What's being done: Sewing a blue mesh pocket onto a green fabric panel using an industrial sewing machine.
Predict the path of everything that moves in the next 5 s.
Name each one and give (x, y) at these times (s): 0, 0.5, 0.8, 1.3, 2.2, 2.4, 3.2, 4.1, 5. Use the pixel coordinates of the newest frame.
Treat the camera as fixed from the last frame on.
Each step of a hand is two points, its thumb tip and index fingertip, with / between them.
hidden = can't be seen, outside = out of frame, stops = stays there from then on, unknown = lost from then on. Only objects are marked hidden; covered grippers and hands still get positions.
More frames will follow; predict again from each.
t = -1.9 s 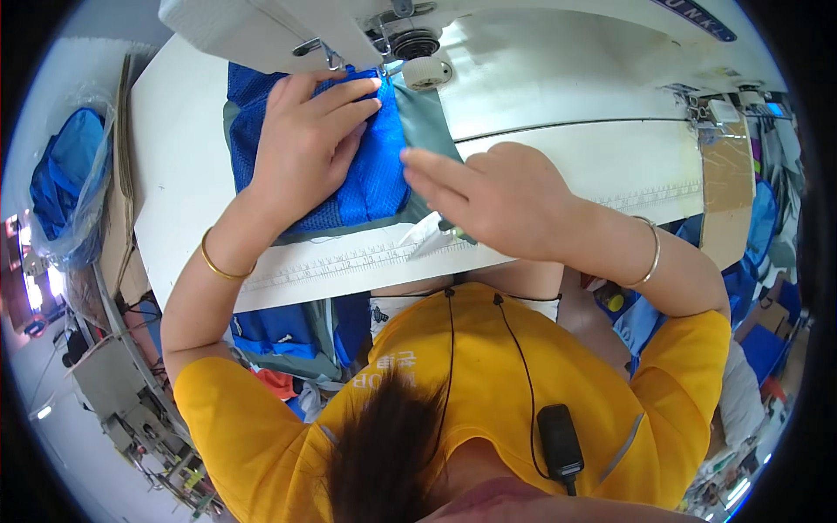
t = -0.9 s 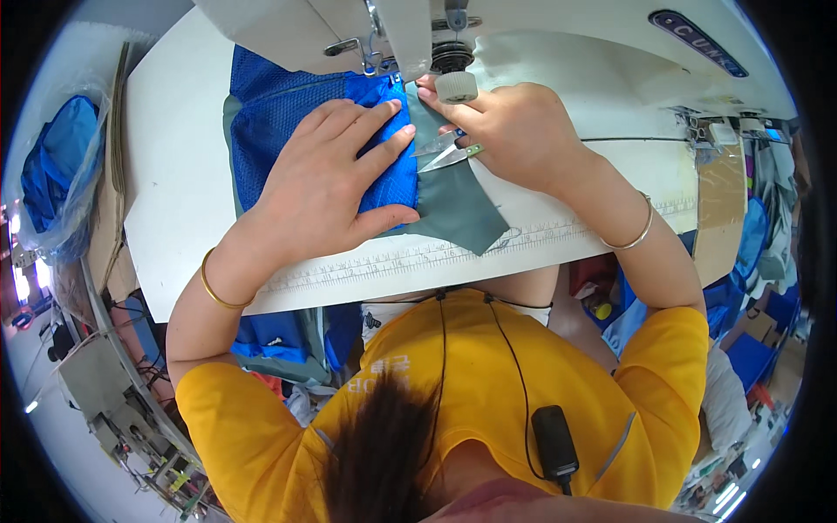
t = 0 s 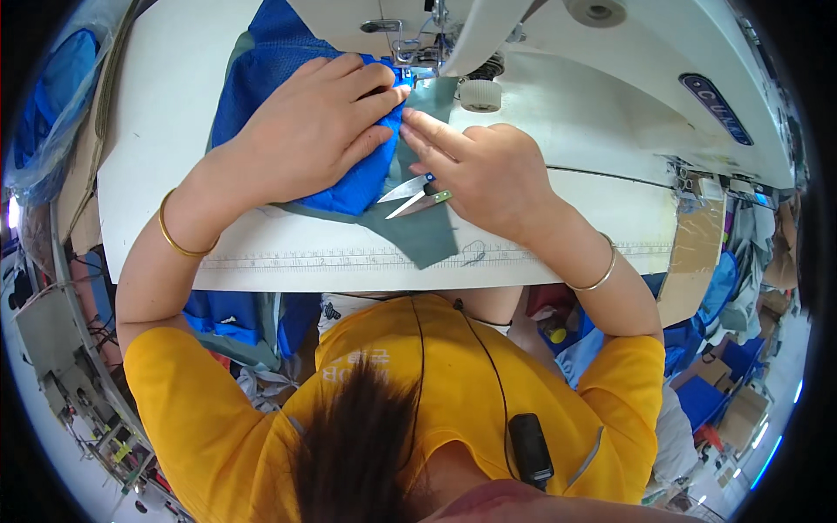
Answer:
green fabric panel with blue mesh pocket: (303, 58) (285, 56) (283, 55) (288, 44) (329, 68) (330, 70) (335, 68) stops
thread snips: (424, 192) (428, 190) (429, 185) (401, 278) (441, 218) (454, 216) (435, 170) (427, 173) (415, 249)
left hand: (381, 136)/(395, 93) (372, 127)/(406, 91) (375, 121)/(405, 85) (368, 128)/(391, 92) (356, 205)/(387, 183) (362, 212)/(390, 187) (382, 207)/(385, 184) (382, 210)/(396, 177) (375, 200)/(397, 159)
right hand: (424, 168)/(426, 145) (421, 169)/(414, 137) (422, 166)/(413, 133) (403, 252)/(390, 222) (445, 193)/(424, 156) (453, 193)/(433, 156) (444, 186)/(455, 165) (438, 189)/(447, 169) (424, 243)/(407, 194)

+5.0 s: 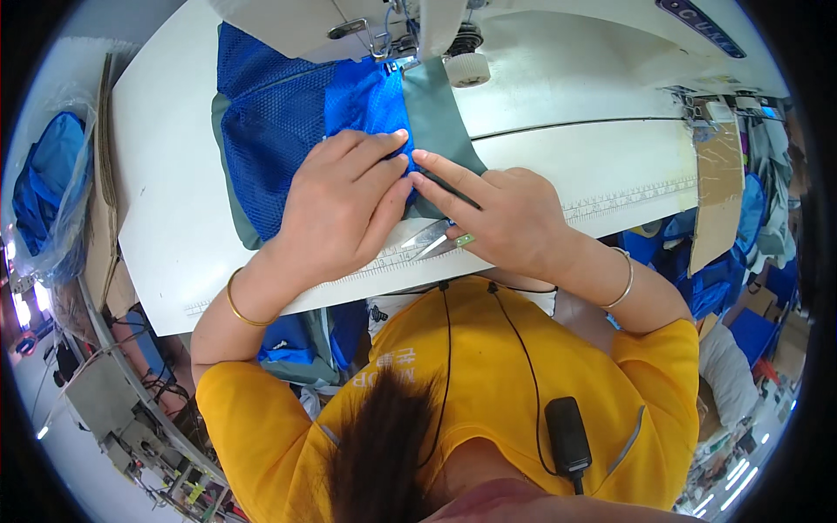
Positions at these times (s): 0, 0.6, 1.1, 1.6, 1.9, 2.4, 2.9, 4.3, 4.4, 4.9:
green fabric panel with blue mesh pocket: (322, 78) (319, 75) (309, 83) (309, 79) (308, 77) (304, 72) (309, 72) (305, 74) (302, 72) (303, 79)
thread snips: (445, 237) (448, 234) (452, 234) (449, 233) (449, 228) (445, 211) (447, 215) (450, 178) (445, 132) (437, 111)
left hand: (394, 198)/(405, 153) (406, 163)/(399, 108) (402, 160)/(401, 109) (402, 159)/(394, 109) (400, 156)/(399, 106) (398, 143)/(399, 100) (403, 153)/(403, 134) (403, 153)/(406, 134) (401, 151)/(403, 131) (401, 154)/(402, 126)
right hand: (452, 229)/(424, 185) (457, 226)/(436, 177) (458, 228)/(438, 176) (453, 226)/(435, 174) (455, 222)/(436, 171) (449, 207)/(437, 154) (451, 210)/(436, 158) (449, 183)/(447, 133) (457, 156)/(457, 115) (452, 121)/(453, 102)

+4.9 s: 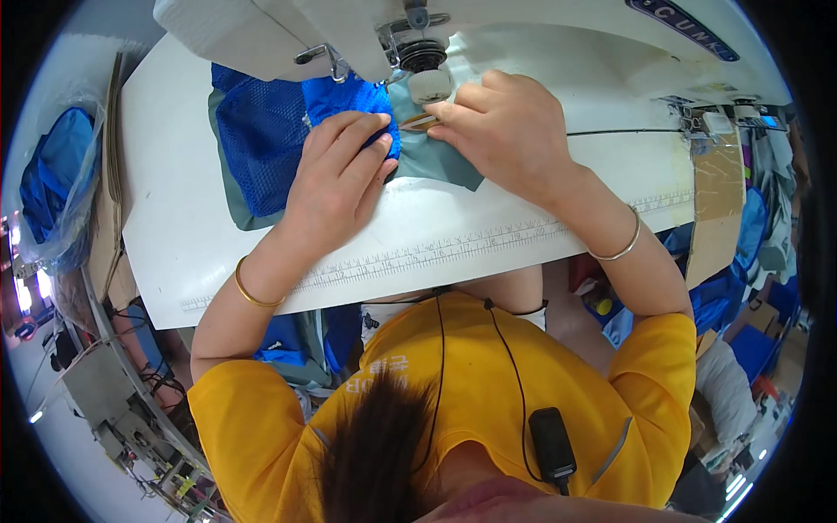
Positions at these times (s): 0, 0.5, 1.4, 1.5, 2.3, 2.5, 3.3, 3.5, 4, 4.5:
green fabric panel with blue mesh pocket: (296, 92) (294, 89) (270, 76) (270, 75) (260, 82) (263, 75) (263, 60) (264, 58) (260, 56) (289, 229)
thread snips: (425, 123) (424, 127) (433, 101) (437, 108) (450, 164) (451, 162) (449, 139) (449, 138) (446, 134) (443, 202)
left hand: (389, 165)/(389, 138) (388, 162)/(392, 145) (384, 129)/(382, 119) (383, 129)/(381, 119) (381, 120)/(378, 110) (376, 114)/(373, 104) (382, 99)/(372, 96) (382, 97)/(372, 95) (370, 98)/(361, 97) (407, 314)/(401, 310)
right hand: (440, 133)/(441, 114) (439, 143)/(438, 122) (440, 117)/(453, 95) (440, 119)/(449, 93) (451, 158)/(432, 127) (449, 157)/(427, 121) (458, 131)/(421, 101) (448, 134)/(427, 103) (444, 130)/(421, 99) (404, 235)/(421, 222)

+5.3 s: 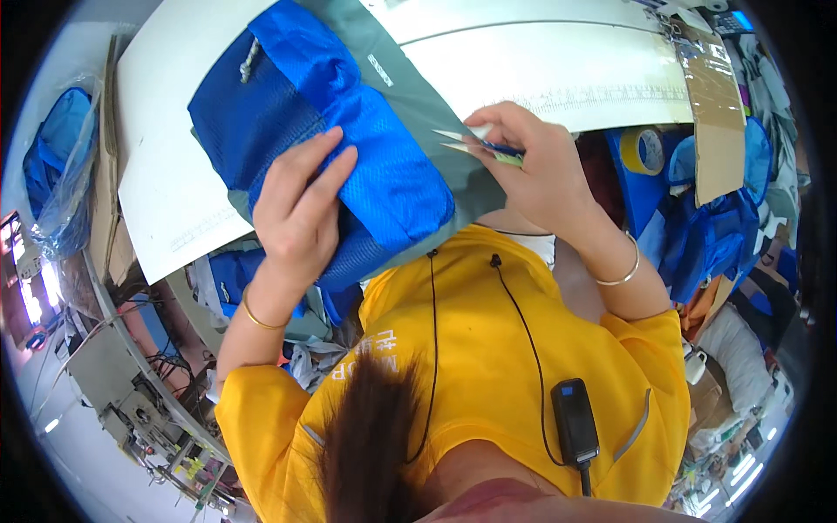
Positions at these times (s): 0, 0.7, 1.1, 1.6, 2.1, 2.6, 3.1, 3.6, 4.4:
green fabric panel with blue mesh pocket: (330, 118) (329, 161) (312, 153) (341, 159) (369, 237) (403, 254) (394, 271) (399, 267) (442, 229)
thread snips: (487, 148) (462, 233) (474, 174) (520, 84) (572, 278) (505, 194) (445, 227) (490, 283) (575, 139)
left hand: (329, 178)/(351, 149) (310, 112)/(291, 117) (304, 180)/(280, 183) (376, 234)/(360, 242) (365, 246)/(378, 223) (451, 298)/(436, 245) (456, 313)/(427, 249) (333, 274)/(322, 256) (313, 227)/(314, 222)
right hand: (477, 148)/(473, 121) (469, 227)/(469, 217) (439, 222)/(471, 167) (440, 110)/(438, 103) (509, 313)/(476, 278) (455, 233)/(453, 220) (419, 285)/(419, 258) (477, 291)/(468, 280) (533, 165)/(530, 151)

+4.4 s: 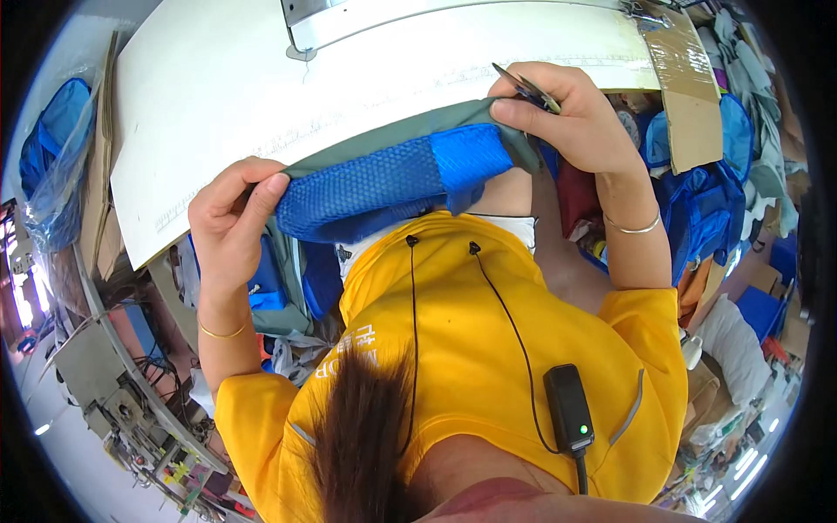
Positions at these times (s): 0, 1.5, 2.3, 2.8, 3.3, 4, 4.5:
green fabric panel with blue mesh pocket: (405, 180) (413, 160) (423, 170) (421, 113) (456, 127) (445, 135) (440, 142)
thread snips: (528, 90) (571, 61) (583, 74) outside (438, 43) (575, 144) (553, 119)
left hand: (286, 184)/(287, 180) (267, 142)/(311, 130) (283, 162)/(308, 164) (293, 142)/(304, 113) (368, 205)/(375, 187) (307, 187)/(324, 162) (308, 219)/(324, 186)
right hand: (490, 115)/(488, 108) (526, 72)/(515, 69) (546, 79)/(530, 79) outside (440, 41)/(411, 20) (590, 146)/(561, 155) (564, 126)/(550, 133)

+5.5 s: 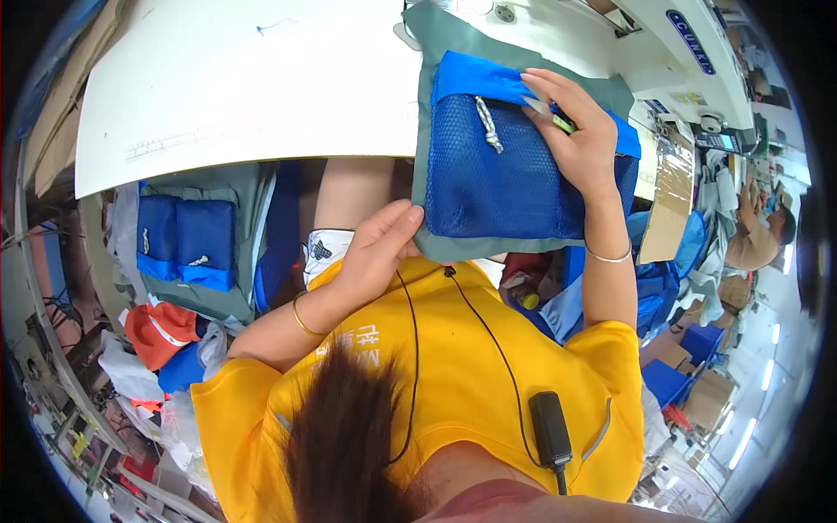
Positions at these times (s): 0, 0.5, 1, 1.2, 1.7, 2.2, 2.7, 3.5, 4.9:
green fabric panel with blue mesh pocket: (539, 157) (543, 148) (541, 154) (525, 147) (485, 147) (453, 194) (482, 210) (462, 209) (470, 165)
thread snips: (549, 114) (570, 103) (665, 168) (646, 200) (614, 220) (630, 221) (652, 223) (635, 196) (627, 183)
left hand: (413, 209)/(441, 215) (419, 203)/(436, 219) (394, 205)/(409, 185) (400, 205)/(401, 170) (366, 210)/(364, 181) (275, 178)/(292, 174) (244, 92)/(247, 134) (259, 103)/(250, 134) (313, 170)/(337, 149)
right hand: (526, 109)/(524, 77) (538, 107)/(540, 70) (653, 148)/(644, 138) (640, 183)/(629, 184) (581, 213)/(591, 192) (615, 213)/(603, 207) (603, 218)/(617, 220) (585, 192)/(595, 195) (588, 172)/(591, 170)

